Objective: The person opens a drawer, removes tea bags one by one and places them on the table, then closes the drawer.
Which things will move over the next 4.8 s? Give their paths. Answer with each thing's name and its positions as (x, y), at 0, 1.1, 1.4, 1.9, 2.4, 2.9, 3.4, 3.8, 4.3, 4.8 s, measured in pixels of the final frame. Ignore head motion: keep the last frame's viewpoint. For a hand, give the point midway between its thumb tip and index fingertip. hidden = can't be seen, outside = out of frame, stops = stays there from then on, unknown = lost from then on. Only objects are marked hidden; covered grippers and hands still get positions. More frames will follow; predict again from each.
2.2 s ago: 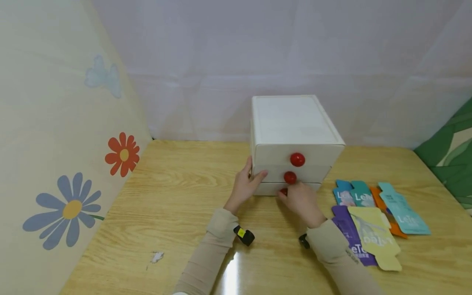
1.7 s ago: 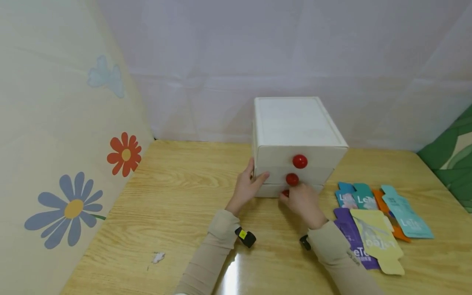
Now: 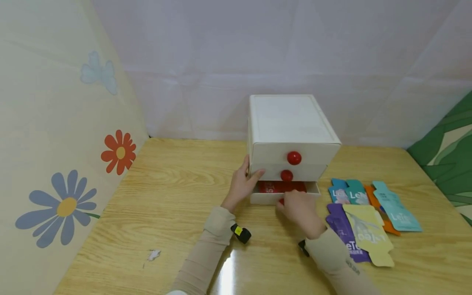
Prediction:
white drawer with red knob: (284, 194) (285, 202) (286, 203) (286, 204) (287, 210) (289, 214) stops
red tea bag: (282, 187) (282, 187) (282, 187) (282, 187) (282, 187) (282, 187) (282, 187) (282, 187) (282, 187) (280, 215)
right hand: (293, 207) (294, 220) (294, 224) (294, 226) (295, 238) (296, 245) (299, 248) (300, 246) (309, 219) (297, 214)

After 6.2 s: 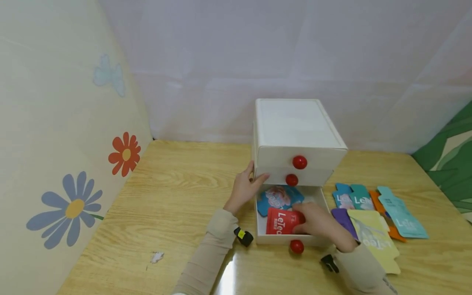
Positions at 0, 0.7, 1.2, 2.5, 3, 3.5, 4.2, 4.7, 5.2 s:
red tea bag: hidden (293, 215) (309, 212) (373, 181) (407, 192) (409, 208) (402, 211) stops

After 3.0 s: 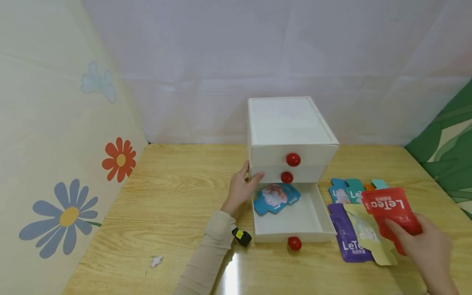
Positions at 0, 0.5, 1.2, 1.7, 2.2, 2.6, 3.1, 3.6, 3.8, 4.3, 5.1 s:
red tea bag: (392, 215) (394, 226) (387, 229) stops
right hand: (408, 219) (415, 223) (419, 224) (401, 218) (375, 210) (351, 205) (321, 203) (302, 204) (295, 205) (286, 198) (279, 204)

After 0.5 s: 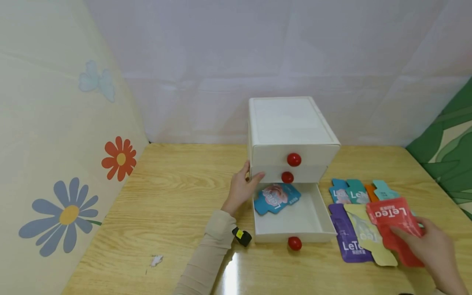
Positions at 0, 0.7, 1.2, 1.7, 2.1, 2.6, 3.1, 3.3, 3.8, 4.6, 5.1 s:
right hand: (416, 224) (420, 225) (401, 219) (375, 210) (351, 205) (322, 203) (303, 204) (296, 205) (286, 198) (279, 204) (277, 200)

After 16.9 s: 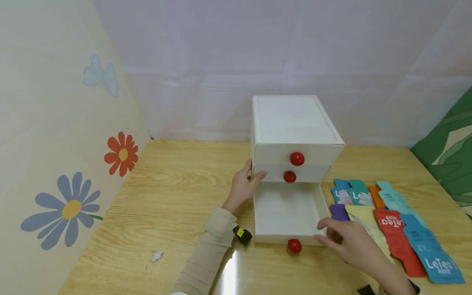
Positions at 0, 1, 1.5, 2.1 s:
left hand: (269, 163) (262, 166) (261, 169) (262, 172)
right hand: (326, 236) (298, 254) (298, 251) (297, 243)

